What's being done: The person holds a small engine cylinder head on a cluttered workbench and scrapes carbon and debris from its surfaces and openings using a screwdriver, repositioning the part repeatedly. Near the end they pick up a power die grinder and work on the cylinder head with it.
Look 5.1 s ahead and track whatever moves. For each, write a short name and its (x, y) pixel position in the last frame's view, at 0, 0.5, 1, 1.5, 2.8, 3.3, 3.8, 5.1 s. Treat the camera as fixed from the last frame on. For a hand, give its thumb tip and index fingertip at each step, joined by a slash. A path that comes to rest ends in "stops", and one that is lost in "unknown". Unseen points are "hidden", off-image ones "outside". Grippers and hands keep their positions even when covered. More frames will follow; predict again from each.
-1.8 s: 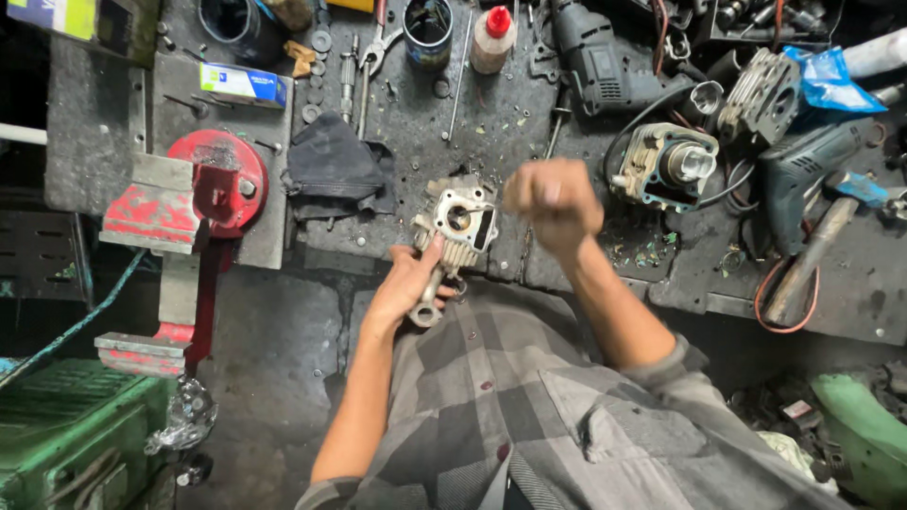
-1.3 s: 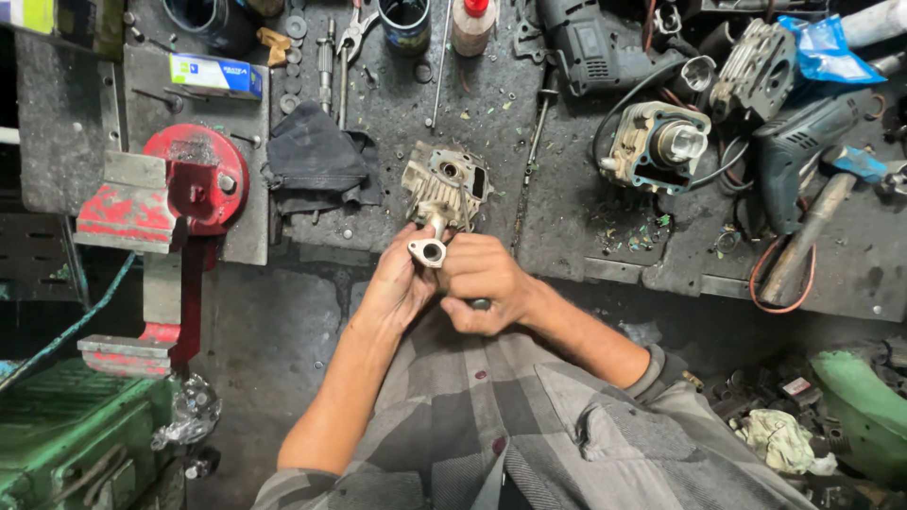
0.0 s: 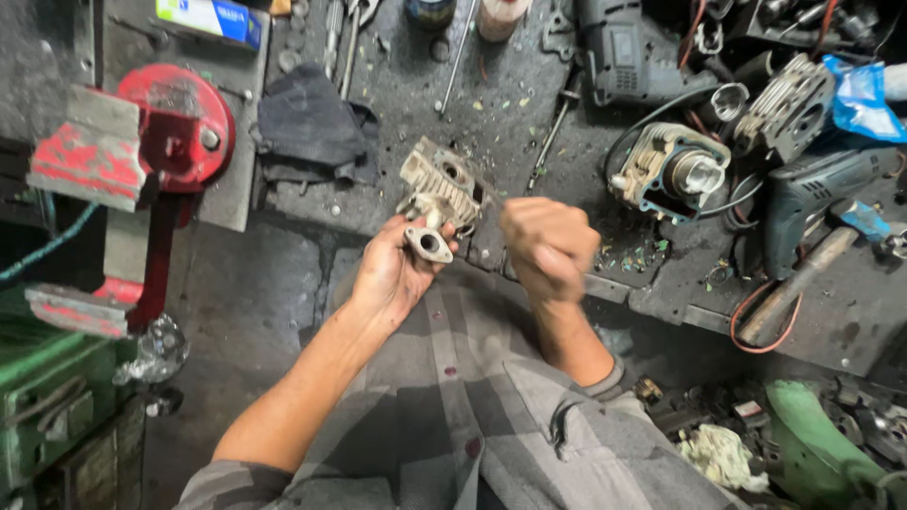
finned engine cylinder head with intake pipe: (441, 188) (442, 187) (447, 188) (450, 192) (445, 212) (453, 210) (471, 220) (540, 201)
screwdriver with green and black handle: (507, 208) (499, 210) (546, 216) (524, 214) (613, 227) (628, 276) (629, 265) (619, 251)
left hand: (417, 222)/(425, 210) (419, 217)/(429, 212) (418, 219)/(432, 211) (418, 225)/(424, 220) (405, 217)/(388, 208) (433, 234)/(450, 159) (458, 240)/(443, 173) (508, 229)/(500, 148)
right hand: (532, 252)/(527, 255) (530, 249)/(532, 259) (583, 268)/(569, 263) (546, 250)/(541, 257) (679, 280)/(651, 284) (689, 287)/(663, 306) (714, 293)/(677, 304) (614, 271)/(613, 276)

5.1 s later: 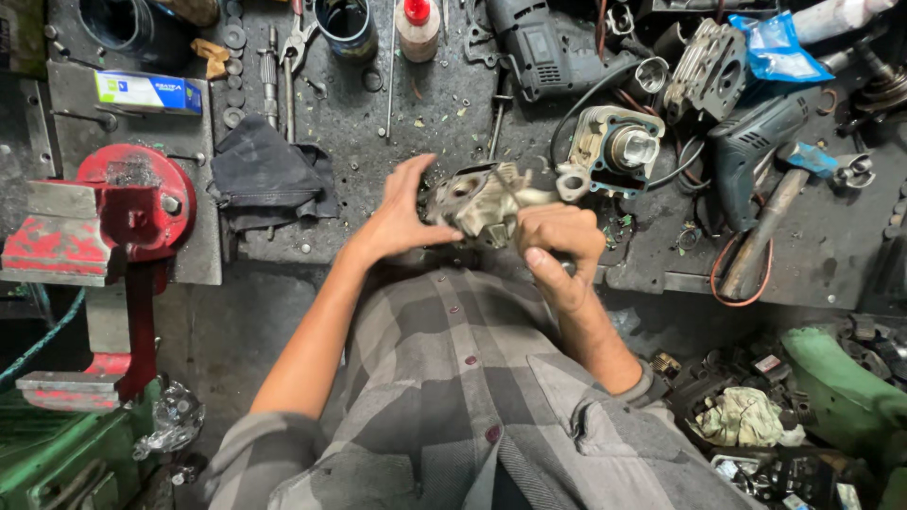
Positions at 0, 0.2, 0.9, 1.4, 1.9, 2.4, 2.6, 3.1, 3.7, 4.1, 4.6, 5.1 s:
finned engine cylinder head with intake pipe: (482, 203) (505, 201) (507, 198) (510, 215) (523, 235) (507, 229) (504, 224) (496, 225) (505, 229) (501, 222) (492, 217) (492, 220)
screwdriver with green and black handle: (536, 237) (551, 233) (604, 220) (639, 267) (640, 241) (640, 216) (682, 300) (542, 295) (565, 299) (570, 299) (517, 257) (552, 262)
left hand: (457, 235)/(435, 161) (482, 226)/(480, 166) (501, 189)/(478, 158) (531, 222)/(546, 165) (525, 279)/(522, 181) (485, 268)/(479, 182) (486, 264)/(470, 177) (485, 264)/(467, 180) (490, 264)/(478, 183) (486, 263)/(476, 183) (482, 254)/(467, 174) (478, 258)/(462, 174)
right hand: (530, 256)/(540, 260) (534, 233)/(547, 237) (628, 268)/(618, 269) (697, 267)/(679, 279) (588, 246)/(609, 199) (623, 228)/(668, 194) (805, 384)/(791, 365) (604, 337)/(597, 335) (627, 363)/(610, 355) (625, 341)/(608, 346) (570, 272)/(561, 288) (612, 290)/(598, 299)

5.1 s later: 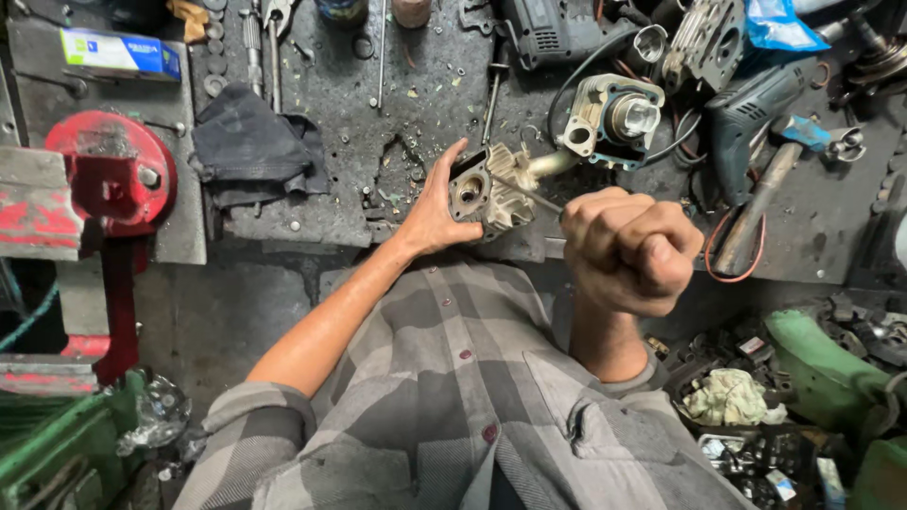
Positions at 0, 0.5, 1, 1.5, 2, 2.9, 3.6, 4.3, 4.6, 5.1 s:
finned engine cylinder head with intake pipe: (492, 188) (490, 183) (489, 191) (486, 190) (490, 197) (489, 198) (486, 206) (490, 196) (508, 192) (480, 169)
screwdriver with green and black handle: (564, 214) (505, 207) (575, 233) (501, 215) (537, 223) (493, 244) (499, 241) (624, 284) (657, 273) (639, 241)
left hand: (478, 228)/(461, 140) (476, 231)/(470, 148) (477, 229)/(471, 147) (476, 232)/(464, 140) (474, 238)/(470, 146) (476, 241)/(467, 153) (470, 253)/(474, 158) (478, 231)/(471, 144) (459, 215)/(536, 147) (478, 229)/(486, 234)
right hand: (629, 238)/(612, 252) (566, 215)/(560, 239) (640, 275)/(620, 276) (561, 214)/(556, 241) (608, 261)/(601, 267) (547, 281)/(560, 277) (560, 262)/(558, 272) (714, 354)/(690, 335) (769, 327)/(731, 319) (738, 258)/(702, 266)

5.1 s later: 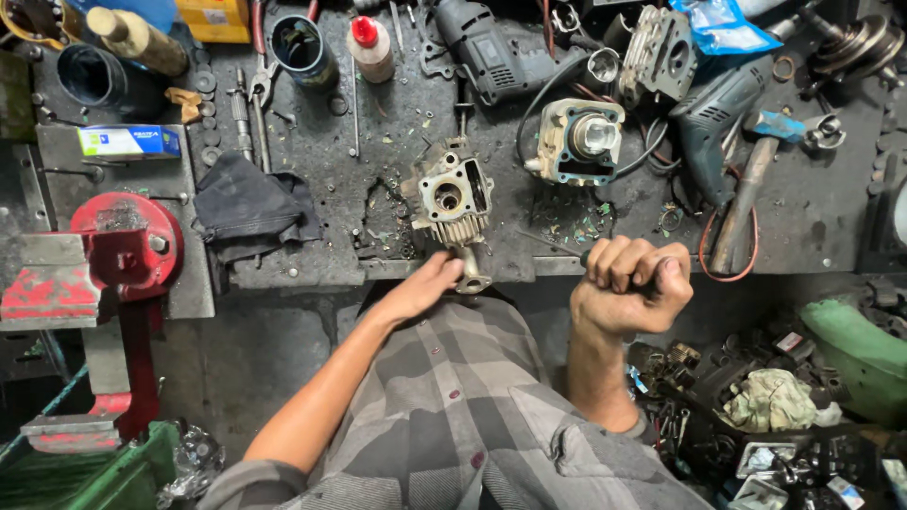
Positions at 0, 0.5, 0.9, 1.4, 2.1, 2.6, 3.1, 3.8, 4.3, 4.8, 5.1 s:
finned engine cylinder head with intake pipe: (451, 203) (406, 212) (405, 208) (466, 222) (478, 216) (474, 222) (483, 227) (489, 222) (492, 223) (492, 219) (492, 215)
screwdriver with green and black handle: (585, 258) (549, 227) (519, 207) (521, 214) (521, 259) (494, 200) (474, 191) (555, 239) (563, 197) (567, 240) (562, 239)
left hand: (454, 259)/(466, 261) (397, 251)/(365, 224) (403, 247)/(370, 208) (461, 256)/(422, 214) (473, 254)/(433, 207) (476, 256)/(433, 205) (481, 263)/(441, 220) (492, 259)/(444, 227) (499, 257)/(441, 221) (500, 251)/(438, 226) (501, 250)/(436, 226)
right hand: (675, 265)/(646, 275) (636, 214)/(611, 232) (593, 181)/(575, 209) (602, 195)/(580, 216) (596, 257)/(573, 273) (505, 164)/(502, 182) (434, 167)/(441, 170) (622, 258)/(588, 255) (644, 140)/(617, 178) (628, 251)/(608, 264) (608, 263)/(596, 271)

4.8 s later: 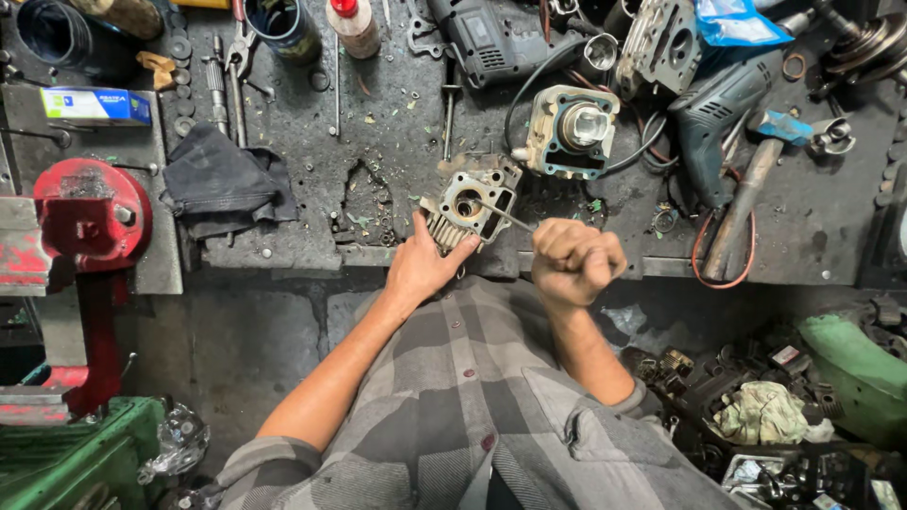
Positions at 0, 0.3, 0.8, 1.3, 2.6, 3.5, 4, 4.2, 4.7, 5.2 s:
screwdriver with green and black handle: (536, 231) (527, 229) (533, 206) (531, 206) (547, 185) (547, 193) (546, 197) (537, 202) (546, 192) (542, 198)
right hand: (598, 246)/(579, 259) (573, 257)/(564, 266) (607, 203)/(582, 227) (601, 194)/(581, 222) (634, 155)/(603, 183) (633, 167)/(602, 195) (633, 175)/(602, 201) (622, 185)/(594, 211) (631, 168)/(600, 197) (626, 173)/(600, 204)

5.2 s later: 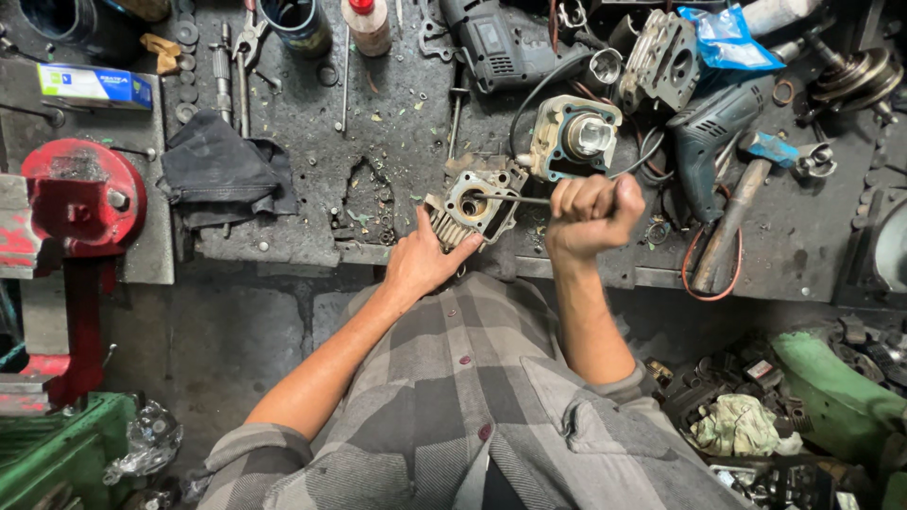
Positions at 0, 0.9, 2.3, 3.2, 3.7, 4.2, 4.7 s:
finned engine cylinder head with intake pipe: (473, 204) (475, 206) (471, 201) (466, 219) (453, 218) (468, 203) (481, 194)
screwdriver with green and black handle: (553, 203) (549, 183) (519, 231) (415, 171) (460, 190) (495, 160) (539, 162)
left hand: (477, 241)/(418, 206) (478, 240)/(419, 206) (477, 236)/(414, 202) (476, 240)/(422, 210) (476, 237)/(430, 192) stops
right hand: (637, 182)/(608, 211) (624, 141)/(606, 178) (508, 238)/(531, 249) (368, 184)/(416, 185) (419, 176)/(451, 190) (455, 138)/(488, 168) (576, 110)/(572, 144)

